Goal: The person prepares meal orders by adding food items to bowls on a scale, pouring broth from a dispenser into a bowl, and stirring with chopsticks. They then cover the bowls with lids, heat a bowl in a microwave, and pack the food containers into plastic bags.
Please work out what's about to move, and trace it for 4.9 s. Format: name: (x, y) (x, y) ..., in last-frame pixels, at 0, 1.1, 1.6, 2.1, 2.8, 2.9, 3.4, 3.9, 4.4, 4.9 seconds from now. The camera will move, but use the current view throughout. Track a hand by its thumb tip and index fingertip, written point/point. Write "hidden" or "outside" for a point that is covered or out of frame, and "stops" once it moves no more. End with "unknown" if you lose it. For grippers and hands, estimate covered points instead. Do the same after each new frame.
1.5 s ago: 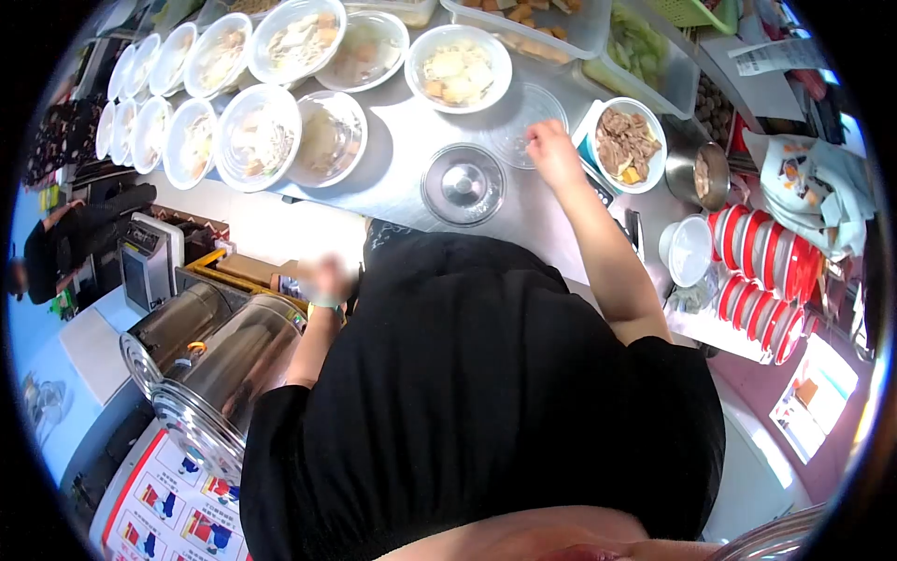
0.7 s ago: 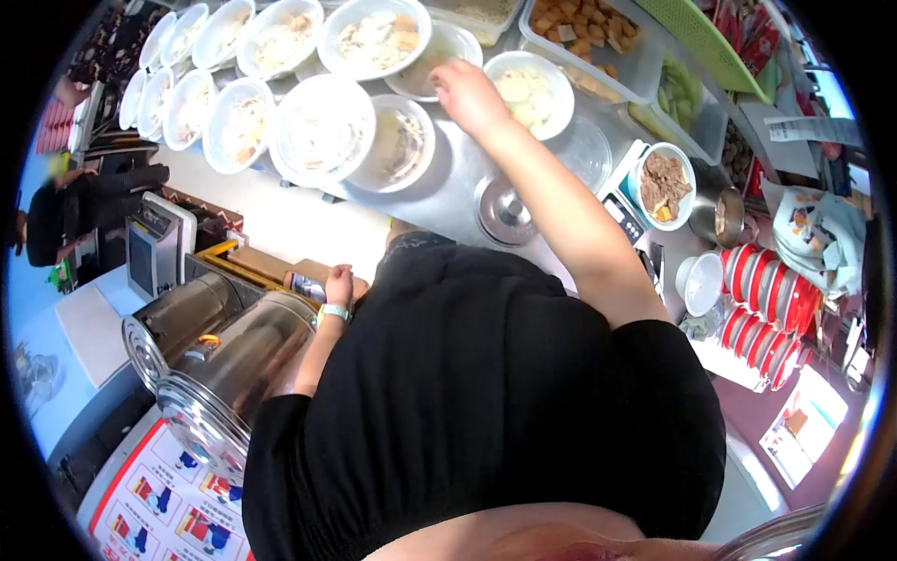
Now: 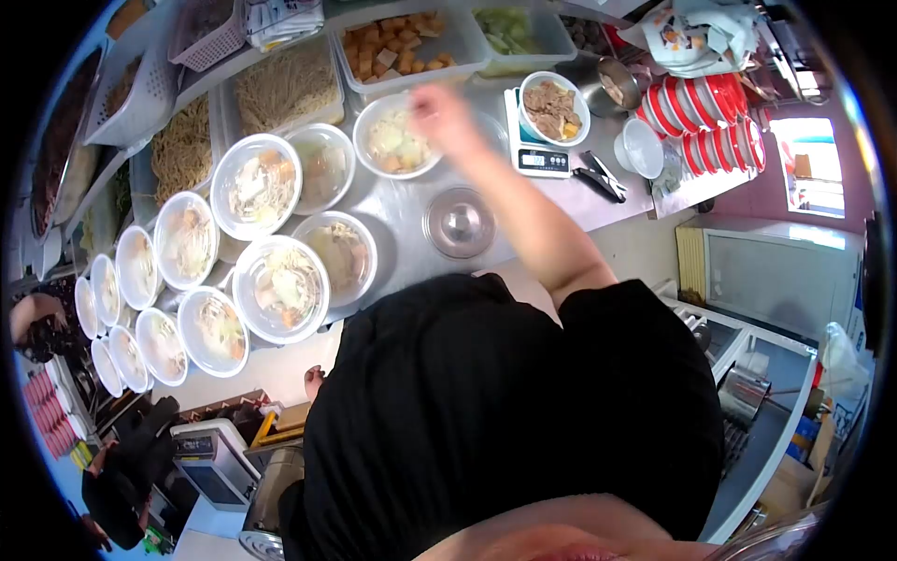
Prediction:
handful of meat slices: hidden hidden hidden hidden (78, 86) (167, 46) (587, 109) (594, 107) (594, 106) (577, 104)
left hand: (318, 366)/(320, 366) (316, 388)/(319, 389) (327, 403)/(331, 405) (319, 399)/(323, 401) (318, 390)/(322, 391) (321, 385)/(324, 386) (371, 339)/(371, 338) (418, 351)/(421, 350) (422, 345)/(422, 342) (420, 346)/(421, 343)
right hand: (416, 120)/(416, 111) (132, 108)/(133, 101) (75, 120)/(75, 109) unknown

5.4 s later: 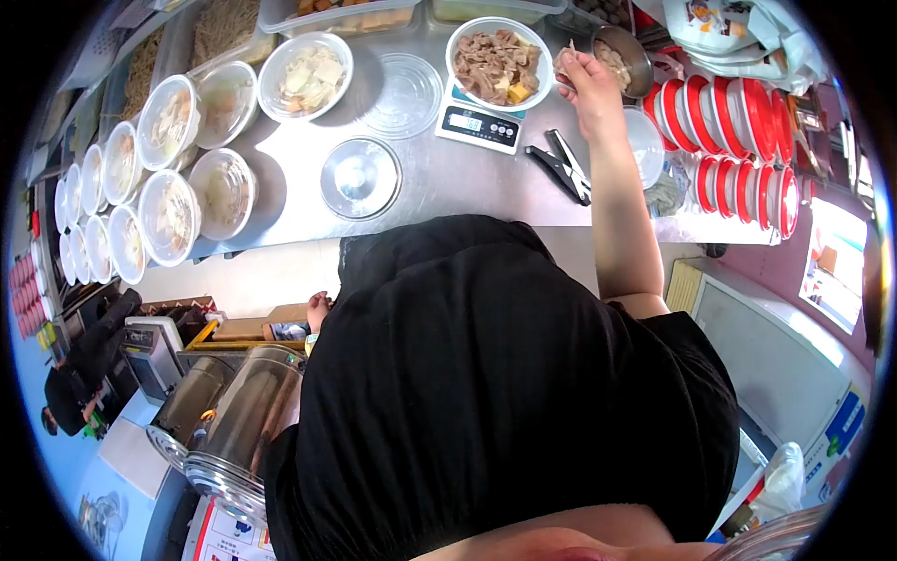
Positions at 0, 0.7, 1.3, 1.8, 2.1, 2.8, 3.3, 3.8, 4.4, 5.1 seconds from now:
handful of meat slices: (563, 62) (559, 60) (532, 61) (537, 64) (494, 72) (516, 59) (327, 188) (294, 196) (218, 128) (321, 165)
left hand: (324, 294)/(326, 291) (323, 296)/(326, 293) (325, 297)/(327, 295) (321, 290)/(325, 288) (323, 294)/(326, 290) (311, 284)/(311, 282) (301, 178)/(335, 156) (283, 164)/(297, 151) (205, 89)/(246, 58) (331, 128)/(345, 129)
right hand: (567, 56)/(561, 55) (562, 56)/(554, 51) (539, 47)/(531, 47) (552, 52)/(534, 52) (481, 76)/(492, 74) (513, 54)/(510, 55) (345, 189)/(341, 179) (326, 200)/(294, 173) (246, 149)/(240, 92) (376, 134)/(381, 122)

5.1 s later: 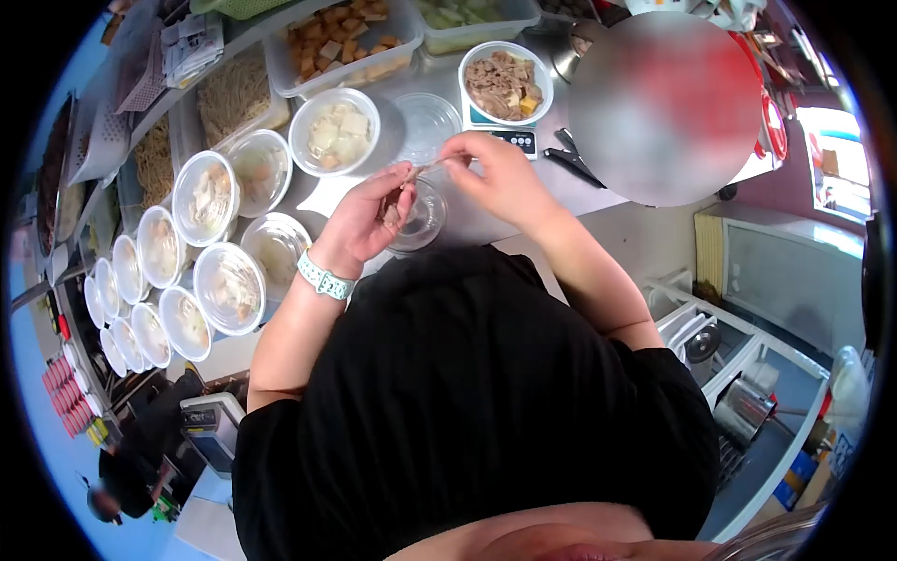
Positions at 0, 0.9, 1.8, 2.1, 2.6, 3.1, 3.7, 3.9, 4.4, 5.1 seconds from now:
white plastic bowl of sliced meat: (505, 84) (505, 84) (505, 84) (505, 84) (504, 88) (428, 354) (437, 430) (425, 425) stops
handful of meat slices: (395, 205) (269, 260) hidden hidden hidden hidden hidden hidden hidden hidden
black dispenser tap lever: hidden hidden hidden hidden hidden hidden (403, 467) (403, 467) (411, 454) (416, 450)
left hand: (396, 171)/(408, 169) (254, 242)/(257, 222) unknown
right hand: (448, 168)/(448, 157) (575, 138)/(567, 136) (507, 192)/(503, 195) (541, 175)/(534, 171) (535, 112)/(529, 108) (447, 297)/(438, 297) (410, 432)/(422, 424) (399, 448)/(412, 443) (401, 446)/(407, 445) (409, 443)/(415, 439)

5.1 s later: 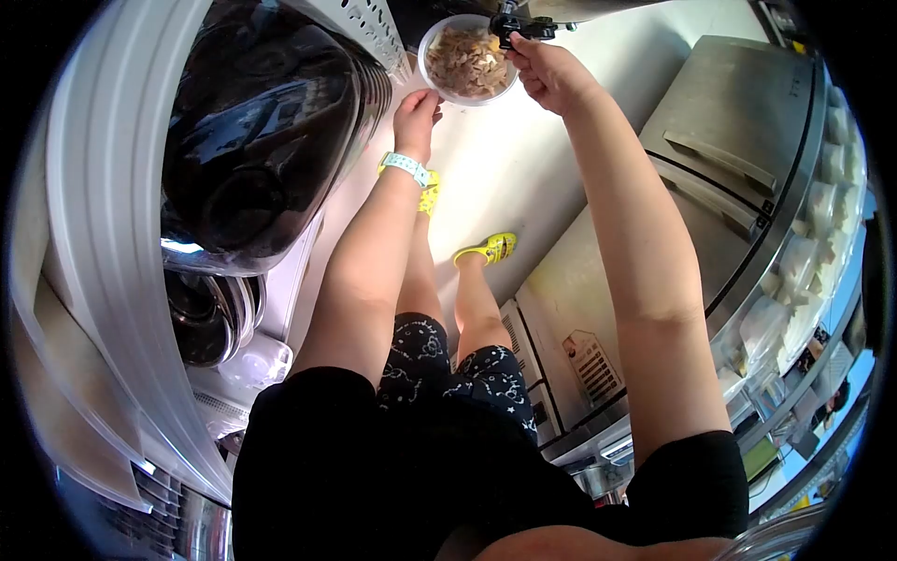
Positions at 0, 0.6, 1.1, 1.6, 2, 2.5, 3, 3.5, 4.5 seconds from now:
black dispenser tap lever: (505, 29) (506, 44) (517, 46) stops
left hand: (434, 92)/(437, 91) (439, 95)/(438, 93) (460, 96)/(458, 99) (415, 104)/(418, 101) (425, 81)/(427, 80) (447, 97)/(445, 92) (449, 98)/(444, 86) (464, 109)/(465, 104) (465, 102)/(463, 101)
right hand: (512, 28)/(506, 48) (501, 46)/(506, 65) (527, 122)/(526, 129) (460, 113)/(454, 111) (465, 100)/(460, 98) (510, 98)/(507, 98) (478, 170)/(476, 165) (486, 201)/(481, 195) (487, 203)/(480, 196)

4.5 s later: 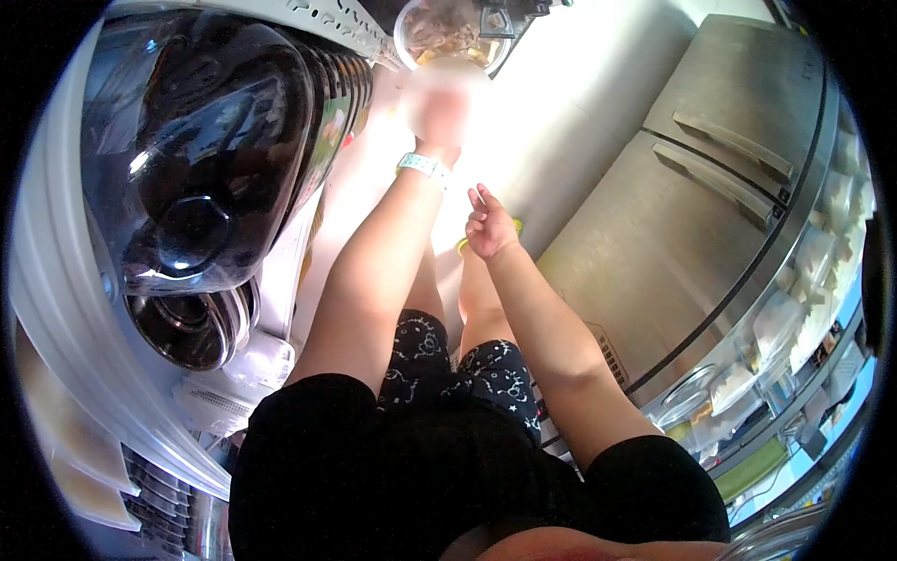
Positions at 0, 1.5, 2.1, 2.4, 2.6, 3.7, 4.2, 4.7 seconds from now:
white plastic bowl of sliced meat: (451, 29) (448, 36) (449, 38) (462, 56) (474, 70) (734, 381) (734, 376) (713, 395)
left hand: (454, 86)/(452, 85) (399, 63)/(402, 59) (405, 60)/(406, 57) (415, 74)/(417, 69) (425, 86)/(429, 82) (744, 381)/(745, 374) (740, 374)/(739, 369) (725, 392)/(724, 381)
right hand: (485, 192)/(477, 185) (539, 11)/(532, 25) (497, 39)/(501, 34) (505, 64)/(514, 60) (514, 83)/(522, 79) (723, 407)/(720, 401) (725, 401)/(723, 394) (701, 419)/(701, 413)

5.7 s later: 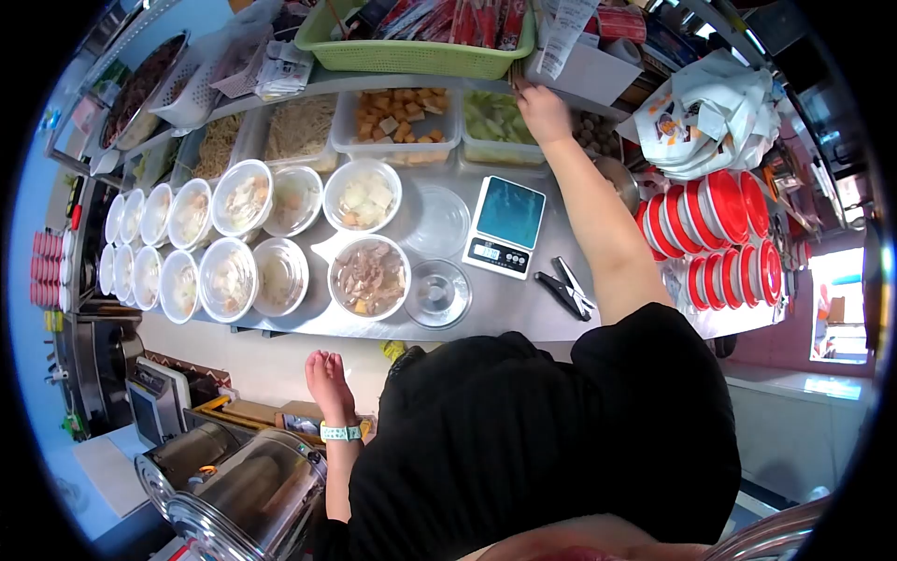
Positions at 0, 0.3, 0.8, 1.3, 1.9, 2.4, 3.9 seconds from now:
pair of wooden chopsticks: (517, 77) (513, 82) (542, 233) (508, 320) (520, 309) (514, 307) (443, 282)
left hand: (316, 357)/(317, 351) (298, 347)/(301, 343) (288, 329)/(290, 323) (297, 323)/(302, 320) (289, 331)/(293, 328) (300, 330)/(304, 327) (303, 339)/(307, 333)
right hand: (516, 97)/(514, 80) (517, 93)/(513, 81) (563, 250)/(565, 238) (501, 317)/(505, 313) (516, 297)/(516, 305) (520, 293)/(518, 302) (461, 264)/(446, 277)

